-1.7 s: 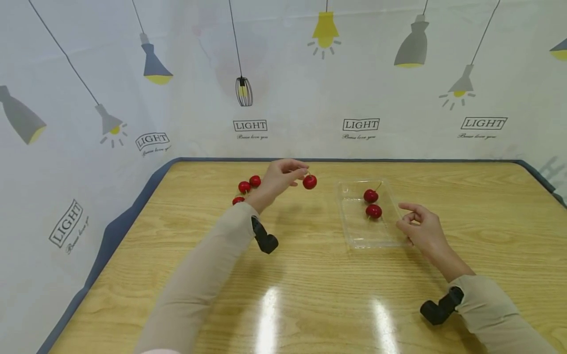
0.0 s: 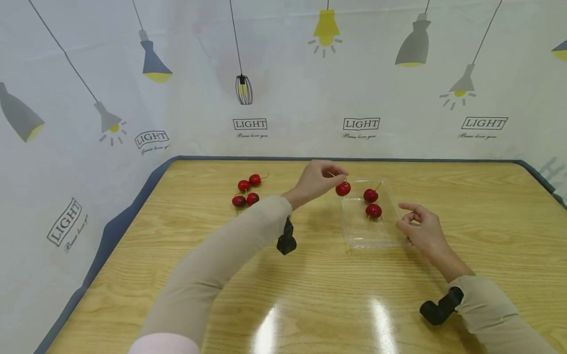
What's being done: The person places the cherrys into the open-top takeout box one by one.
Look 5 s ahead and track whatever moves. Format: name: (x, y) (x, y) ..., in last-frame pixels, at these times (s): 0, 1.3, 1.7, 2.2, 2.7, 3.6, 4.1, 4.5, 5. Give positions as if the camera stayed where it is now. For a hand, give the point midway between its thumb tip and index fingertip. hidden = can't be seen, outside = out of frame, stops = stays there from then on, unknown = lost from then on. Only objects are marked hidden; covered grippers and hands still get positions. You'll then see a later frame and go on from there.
red cherry: (343, 189) (369, 198) (372, 198) (374, 197) (372, 200) (374, 208) stops
left hand: (345, 177) (371, 185) (371, 186) (368, 185) (367, 187) (366, 186) (365, 184) (358, 185) (335, 182)

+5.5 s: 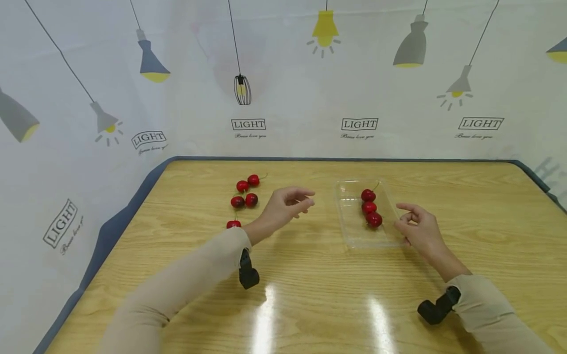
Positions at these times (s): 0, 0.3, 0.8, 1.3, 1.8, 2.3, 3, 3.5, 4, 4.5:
red cherry: (233, 225) (233, 225) (233, 225) (233, 225) (233, 225) (235, 227) (246, 220) (241, 224) (235, 230) (247, 224)
left hand: (313, 196) (298, 200) (277, 196) (249, 191) (243, 201) (242, 207) (241, 213) stops

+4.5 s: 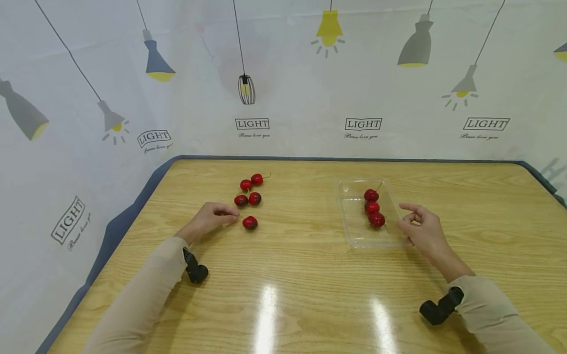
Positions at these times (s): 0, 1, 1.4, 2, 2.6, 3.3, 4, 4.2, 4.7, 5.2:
red cherry: (250, 223) (253, 219) (251, 219) (259, 207) (271, 199) (290, 184) (305, 175) (311, 173) (324, 174) (342, 179)
left hand: (241, 214) (240, 209) (245, 205) (254, 195) (266, 187) (286, 172) (301, 161) (308, 159) (324, 160) (342, 165)

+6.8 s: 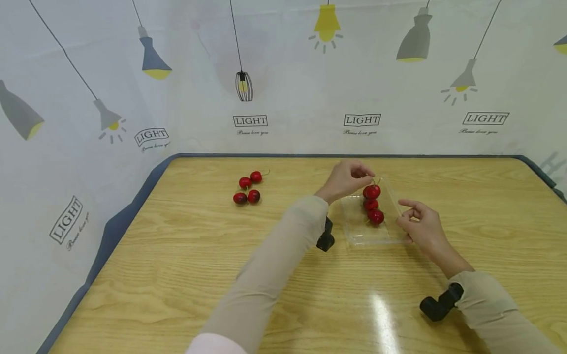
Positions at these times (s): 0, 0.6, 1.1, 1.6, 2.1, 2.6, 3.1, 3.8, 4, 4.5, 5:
red cherry: (374, 192) (372, 193) (375, 194) (376, 195) (376, 194) (375, 195) (370, 203) stops
left hand: (368, 178) (363, 182) (361, 186) (360, 186) (359, 186) (358, 184) (359, 180) (357, 179) (354, 182) (329, 170) (300, 177)

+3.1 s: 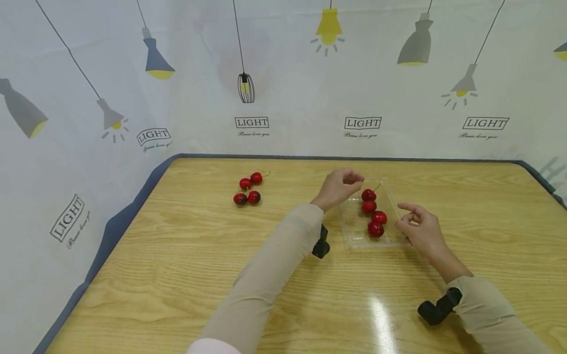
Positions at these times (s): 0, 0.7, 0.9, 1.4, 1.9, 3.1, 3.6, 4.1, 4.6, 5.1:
left hand: (360, 182) (357, 181) (354, 184) (330, 172) (301, 178) (243, 177) (243, 187) (245, 191) stops

